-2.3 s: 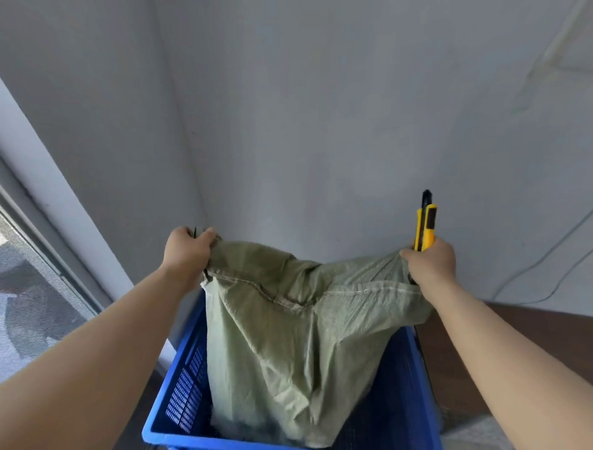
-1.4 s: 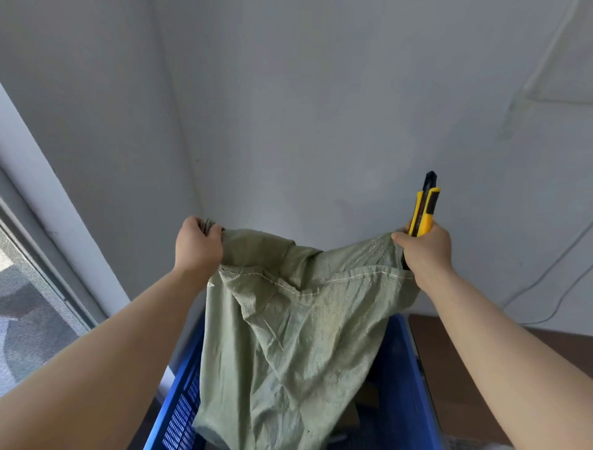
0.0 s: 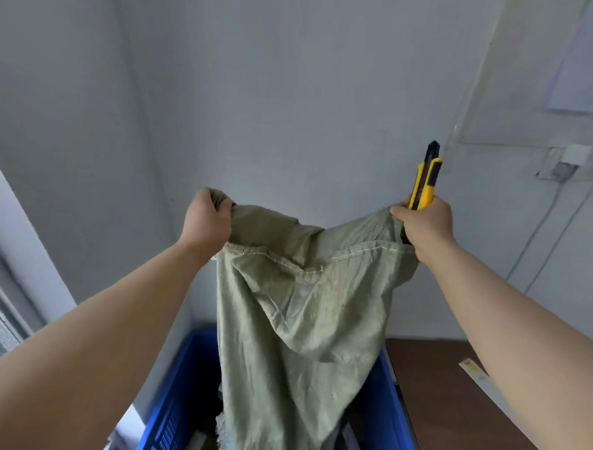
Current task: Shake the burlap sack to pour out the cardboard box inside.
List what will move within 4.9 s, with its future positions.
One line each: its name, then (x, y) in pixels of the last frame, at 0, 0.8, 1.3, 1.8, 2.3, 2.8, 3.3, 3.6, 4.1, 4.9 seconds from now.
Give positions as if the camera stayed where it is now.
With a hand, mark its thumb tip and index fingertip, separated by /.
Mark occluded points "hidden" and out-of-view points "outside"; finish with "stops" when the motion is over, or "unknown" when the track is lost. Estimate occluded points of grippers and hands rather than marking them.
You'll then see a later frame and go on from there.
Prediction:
green woven sack: (301, 320) (304, 308) (289, 291) (288, 293) (278, 268) (273, 256) (275, 292) (274, 320) (281, 283) (267, 279)
yellow and black utility knife: (425, 184) (434, 157) (441, 137) (432, 135) (442, 90) (444, 81) (402, 147) (380, 211) (431, 148) (418, 124)
left hand: (228, 203)/(225, 206) (220, 182)/(216, 187) (205, 140)/(200, 146) (205, 142)/(199, 148) (219, 113)/(188, 105) (180, 105)/(180, 112) (192, 190)/(193, 167) (176, 218)/(189, 217) (186, 161)/(198, 145) (199, 187)/(173, 161)
right hand: (393, 212)/(401, 206) (395, 187)/(408, 182) (397, 165)/(412, 159) (394, 163)/(409, 157) (393, 124)/(410, 115) (396, 107)/(413, 99) (378, 174)/(387, 173) (358, 255)/(376, 230) (407, 175)/(411, 175) (358, 154)/(388, 149)

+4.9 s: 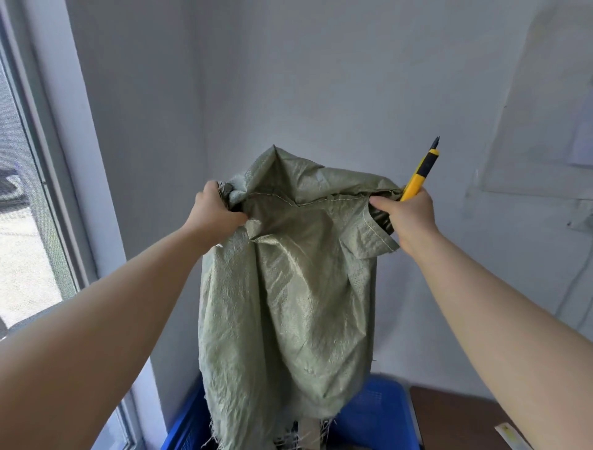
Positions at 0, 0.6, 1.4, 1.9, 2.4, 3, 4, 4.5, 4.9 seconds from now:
green woven sack: (289, 292) (221, 286) outside hidden hidden hidden hidden hidden hidden
yellow and black utility knife: (419, 176) (370, 132) (225, 125) hidden hidden hidden hidden hidden hidden
left hand: (245, 216)/(229, 196) (128, 193)/(98, 162) unknown
right hand: (369, 197)/(396, 195) (307, 161)/(338, 156) (118, 197)/(183, 185) unknown

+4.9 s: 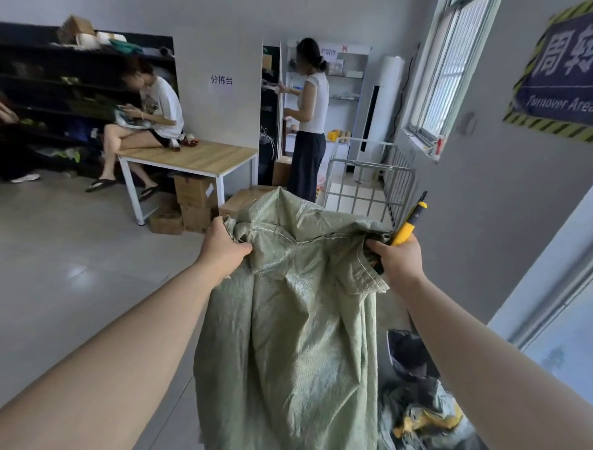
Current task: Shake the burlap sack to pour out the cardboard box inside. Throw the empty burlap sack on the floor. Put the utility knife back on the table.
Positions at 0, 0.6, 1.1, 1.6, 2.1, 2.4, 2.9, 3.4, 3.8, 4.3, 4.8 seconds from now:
green woven sack: (292, 325) (277, 228) (305, 200) (311, 224) (312, 288) (314, 305) (325, 280) (325, 280) hidden hidden hidden
yellow and black utility knife: (408, 225) (366, 178) (382, 170) (368, 221) (355, 294) (359, 309) (393, 270) (427, 294) outside hidden hidden
left hand: (251, 243)/(231, 222) (261, 190)/(252, 178) (297, 179)/(290, 171) (302, 220)/(296, 213) (307, 277)/(304, 269) (316, 290)/(313, 278) (353, 246)/(354, 247) (403, 252)/(415, 255) outside unknown
right hand: (367, 242)/(379, 234) (339, 187)/(350, 188) (359, 175)/(369, 178) (354, 218)/(359, 229) (346, 293)/(348, 301) (352, 308)/(356, 316) (385, 268)/(382, 273) (419, 290)/(410, 297) outside unknown

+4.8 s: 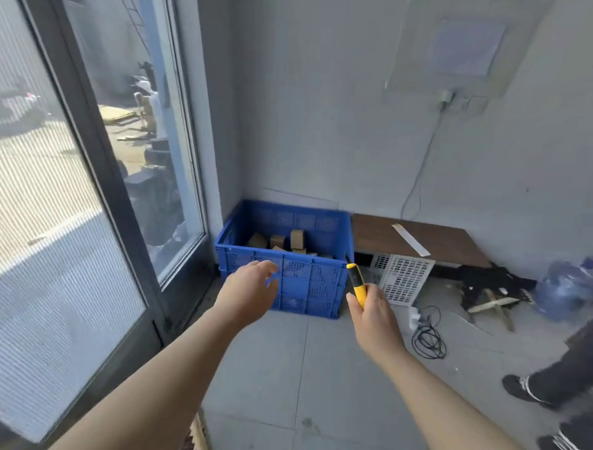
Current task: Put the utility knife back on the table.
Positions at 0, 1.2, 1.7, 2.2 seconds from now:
yellow and black utility knife: (358, 285) (406, 202) (390, 214) (379, 235)
left hand: (273, 276)/(276, 265) (370, 194)/(370, 193) (368, 202)/(366, 202) (357, 223)/(356, 223)
right hand: (351, 293)/(359, 298) (403, 203)/(407, 208) (391, 216)/(393, 218) (379, 236)/(384, 236)

